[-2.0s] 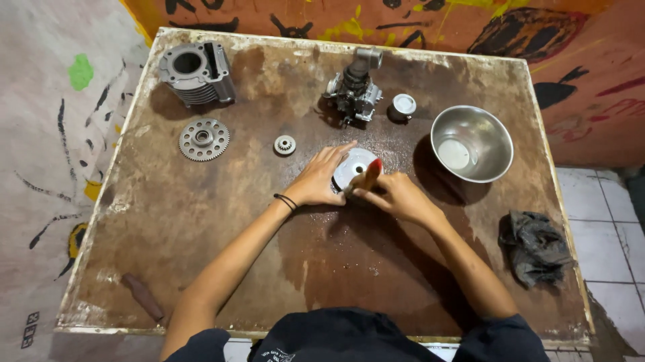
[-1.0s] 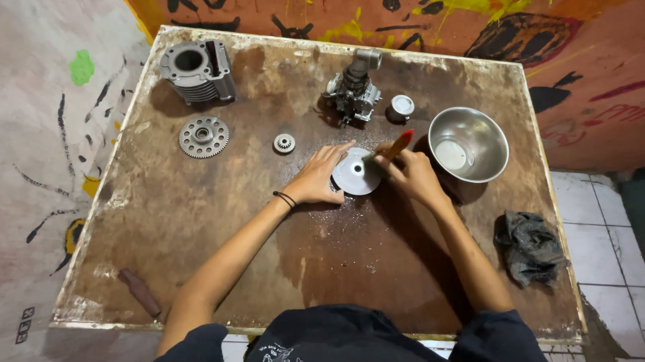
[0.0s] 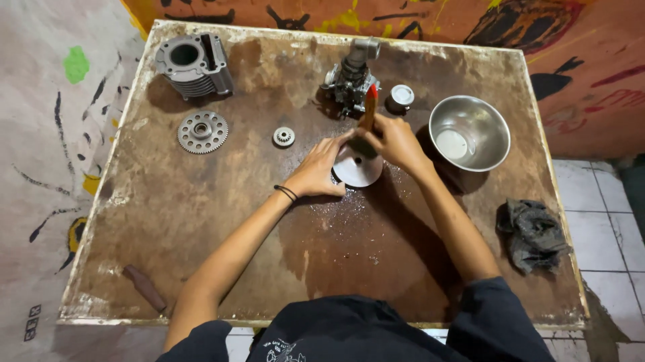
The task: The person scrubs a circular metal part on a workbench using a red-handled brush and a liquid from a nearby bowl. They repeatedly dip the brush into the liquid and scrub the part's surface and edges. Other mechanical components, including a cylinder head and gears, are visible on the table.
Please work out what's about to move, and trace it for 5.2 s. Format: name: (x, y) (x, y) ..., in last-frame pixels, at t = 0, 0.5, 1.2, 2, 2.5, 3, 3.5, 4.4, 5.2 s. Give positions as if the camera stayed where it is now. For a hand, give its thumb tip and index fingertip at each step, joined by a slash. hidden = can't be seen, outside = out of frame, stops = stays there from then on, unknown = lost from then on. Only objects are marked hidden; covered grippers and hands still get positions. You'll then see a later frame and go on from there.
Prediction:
wooden brush with red-tipped handle: (368, 120) (358, 137) (345, 158) (339, 184) (339, 174) (341, 165) (352, 159) (367, 161) (375, 146)
right hand: (359, 135)/(361, 125) (356, 145)/(356, 134) (352, 164)/(340, 151) (348, 184)/(337, 173) (341, 184)/(339, 175) (340, 178)/(339, 169) (347, 171)/(346, 163) (362, 169)/(359, 154) (367, 158)/(362, 146)

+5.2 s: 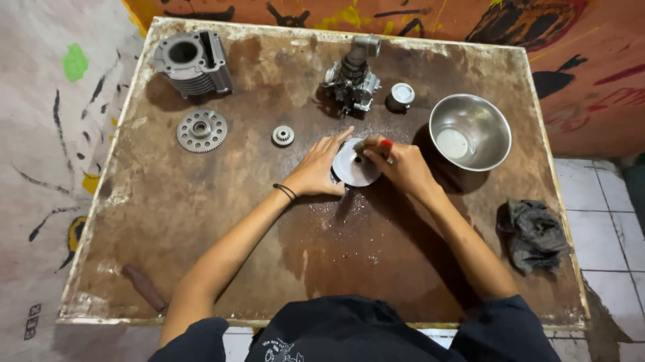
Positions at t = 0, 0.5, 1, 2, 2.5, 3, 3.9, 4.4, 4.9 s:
wooden brush with red-tipped handle: (374, 146) (369, 149) (373, 143) (366, 149) (362, 156) (355, 159) (365, 131) (358, 130) (342, 146)
right hand: (366, 158)/(361, 146) (362, 159)/(358, 148) (364, 154)/(362, 143) (363, 156)/(362, 144) (358, 165)/(356, 156) (352, 164)/(351, 156) (356, 149)/(353, 139) (352, 147)/(350, 137) (341, 159)/(336, 142)

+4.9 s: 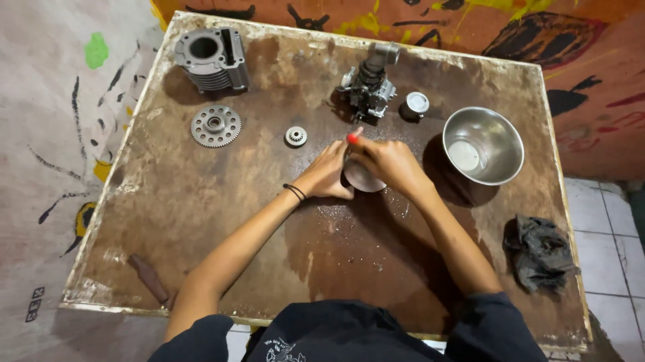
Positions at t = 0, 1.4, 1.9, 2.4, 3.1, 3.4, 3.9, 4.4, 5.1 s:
wooden brush with red-tipped handle: (356, 147) (366, 162) (391, 156) (386, 156) (368, 149) (369, 141) (376, 146) (373, 152) (360, 145)
right hand: (354, 160)/(351, 143) (360, 177)/(359, 169) (382, 165)/(380, 154) (379, 163)/(377, 153) (363, 160)/(361, 149) (364, 150)/(364, 138) (371, 159)/(369, 148) (367, 166)/(365, 156) (358, 155)/(356, 141)

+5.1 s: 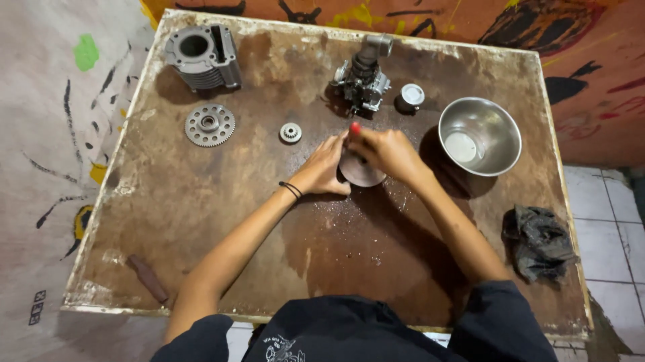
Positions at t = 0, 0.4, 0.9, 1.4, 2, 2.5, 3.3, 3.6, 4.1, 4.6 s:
wooden brush with red-tipped handle: (356, 140) (349, 148) (352, 157) (365, 159) (370, 162) (365, 155) (369, 132) (375, 129) (373, 126) (382, 126)
right hand: (354, 149)/(352, 136) (347, 163)/(346, 151) (354, 171)/(351, 157) (363, 167)/(355, 152) (367, 172)/(360, 160) (362, 164)/(358, 154) (361, 150)/(359, 140) (367, 140)/(366, 130) (363, 142)/(360, 131) (376, 139)/(377, 131)

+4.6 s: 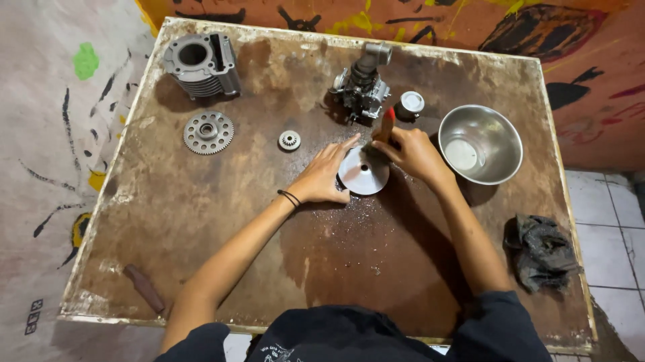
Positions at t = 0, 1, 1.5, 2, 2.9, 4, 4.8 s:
wooden brush with red-tipped handle: (382, 134) (355, 144) (348, 150) (340, 175) (346, 172) (367, 194) (384, 173)
left hand: (346, 196)/(357, 134) (347, 196)/(343, 135) (348, 198)/(350, 131) (346, 203)/(355, 137) stops
right hand: (376, 147)/(378, 138) (353, 156)/(349, 138) (346, 163)/(342, 143) (340, 183)/(334, 162) (346, 186)/(351, 178) (362, 198)/(359, 187) (374, 182)/(372, 172)

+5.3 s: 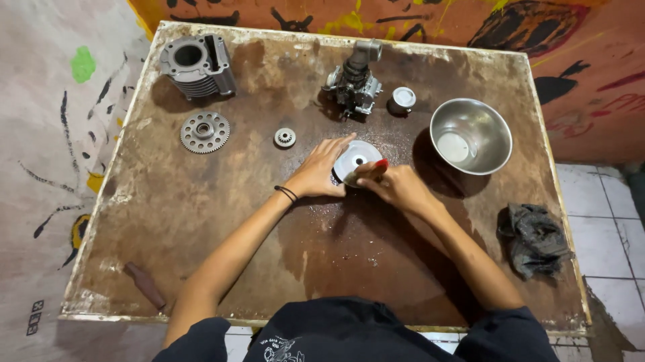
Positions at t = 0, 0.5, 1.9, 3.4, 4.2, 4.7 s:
wooden brush with red-tipped handle: (368, 171) (373, 163) (393, 129) (386, 130) (386, 127) (362, 125)
right hand: (363, 182)/(359, 172) (366, 174)/(362, 163) (376, 143)/(380, 136) (369, 145)/(373, 136) (369, 141)/(374, 132) (353, 138)/(360, 129)

